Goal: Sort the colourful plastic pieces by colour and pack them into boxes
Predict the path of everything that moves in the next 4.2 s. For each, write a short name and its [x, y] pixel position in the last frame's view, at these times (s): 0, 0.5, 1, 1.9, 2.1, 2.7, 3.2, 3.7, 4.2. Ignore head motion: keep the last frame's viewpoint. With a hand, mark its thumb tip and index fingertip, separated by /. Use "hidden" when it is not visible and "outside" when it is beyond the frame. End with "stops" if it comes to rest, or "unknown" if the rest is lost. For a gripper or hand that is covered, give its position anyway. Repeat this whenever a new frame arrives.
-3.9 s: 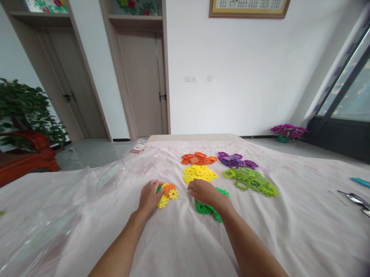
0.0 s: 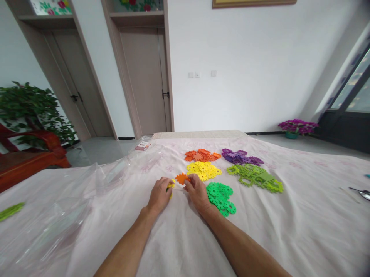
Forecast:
orange gear-shaped plastic piece: [182, 178] [184, 175] [207, 165] hidden hidden hidden hidden hidden hidden
yellow snowflake disc: hidden hidden hidden hidden hidden [169, 185] [169, 186] [178, 182] [197, 167]
left hand: [171, 188]/[174, 186] [166, 182]/[169, 181] [165, 180]/[168, 179] [157, 183]/[160, 181] [156, 183]/[161, 182] [162, 185]/[168, 183] stops
right hand: [186, 181]/[186, 180] [187, 176]/[187, 172] [211, 166]/[210, 162] [185, 177]/[180, 171] [174, 187]/[169, 178] [173, 188]/[171, 187] [172, 188]/[170, 188] [182, 180]/[179, 179] [198, 170]/[197, 162]

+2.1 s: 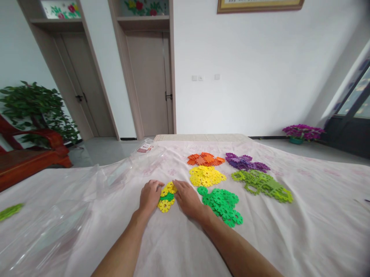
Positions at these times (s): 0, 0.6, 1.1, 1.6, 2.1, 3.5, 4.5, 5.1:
yellow snowflake disc: hidden [172, 191] [171, 191] [181, 188] [202, 172] hidden hidden hidden
yellow snowflake disc: hidden hidden hidden [177, 195] [177, 195] [188, 182] hidden hidden
green snowflake disc: [169, 197] [169, 197] [169, 197] [169, 197] [169, 197] [169, 197] [169, 199] [195, 182]
left hand: [159, 188]/[163, 186] [165, 190]/[170, 188] [166, 190]/[170, 189] [165, 191]/[170, 190] [164, 191]/[170, 190] [165, 191]/[170, 187] [159, 190]/[165, 186] [160, 190]/[165, 186]
right hand: [177, 193]/[172, 183] [176, 194]/[174, 192] [175, 194]/[173, 194] [185, 186]/[182, 185] [203, 176]/[201, 167] [193, 181]/[191, 184] [173, 201]/[169, 200] [199, 177]/[193, 175]

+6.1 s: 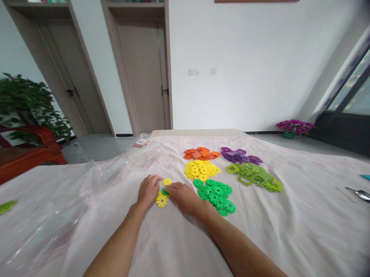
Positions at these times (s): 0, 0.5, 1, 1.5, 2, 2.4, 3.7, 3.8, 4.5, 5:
green snowflake disc: [165, 192] [179, 185] [197, 183] hidden hidden hidden hidden hidden hidden hidden
yellow snowflake disc: [167, 182] [167, 182] [167, 182] [167, 182] [173, 184] [177, 186] hidden hidden hidden hidden
yellow snowflake disc: [162, 201] [162, 201] [162, 201] [162, 201] [162, 201] [162, 201] [164, 199] [167, 197] [211, 164] hidden
right hand: [171, 197]/[164, 193] [183, 182]/[177, 180] [202, 184]/[192, 183] [199, 183]/[194, 184] [173, 195]/[170, 194] [181, 186]/[180, 189] [169, 201]/[167, 201] [172, 197]/[170, 197] [213, 166]/[210, 159] [184, 182]/[178, 179]

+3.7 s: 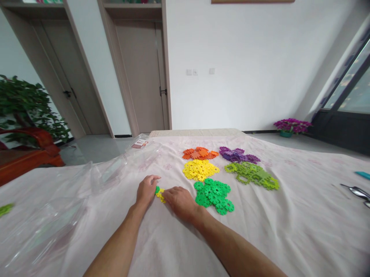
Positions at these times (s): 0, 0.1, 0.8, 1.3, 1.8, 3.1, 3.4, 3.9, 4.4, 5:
yellow snowflake disc: [164, 199] [166, 197] [209, 164] hidden hidden hidden hidden hidden hidden hidden
yellow snowflake disc: hidden hidden [165, 197] [165, 197] [164, 199] [196, 168] hidden hidden hidden hidden
yellow snowflake disc: hidden [161, 192] [161, 192] [161, 192] [161, 192] [161, 192] [161, 192] [161, 193] [165, 192] [188, 174]
right hand: [168, 200]/[166, 201] [171, 197]/[169, 197] [211, 165]/[208, 159] [183, 181]/[177, 178] [165, 207]/[166, 203] [198, 171]/[193, 165] [169, 197]/[162, 191] [163, 202]/[161, 193] [168, 195]/[167, 195] [188, 176]/[183, 172]

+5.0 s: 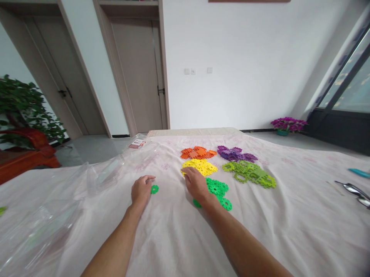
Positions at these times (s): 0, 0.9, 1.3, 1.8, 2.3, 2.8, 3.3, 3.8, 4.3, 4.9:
green snowflake disc: [154, 189] [152, 189] [166, 186] [183, 181] [198, 178] [203, 182] hidden hidden hidden hidden
right hand: [186, 175]/[181, 171] [153, 208]/[150, 195] [153, 208]/[150, 194] [162, 199]/[161, 200] [199, 173]/[197, 176] [206, 177]/[205, 180] [202, 182]/[202, 183] [203, 194]/[199, 186] [194, 183]/[189, 182] [167, 198]/[165, 199]

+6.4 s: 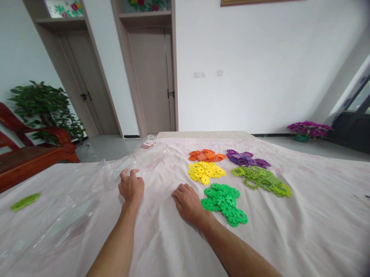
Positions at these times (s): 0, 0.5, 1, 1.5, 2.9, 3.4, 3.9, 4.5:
clear plastic box: [80, 191] [80, 191] [80, 191] [80, 191] hidden hidden hidden [187, 200]
left hand: [137, 177]/[138, 171] [129, 181]/[130, 177] [131, 177]/[133, 174] [137, 176]/[139, 175] unknown
right hand: [175, 197]/[173, 199] [176, 197]/[174, 199] [175, 197]/[173, 199] [175, 197]/[172, 198] [175, 196]/[173, 199] [175, 196]/[173, 198] [180, 195]/[174, 189] [211, 178]/[201, 166]

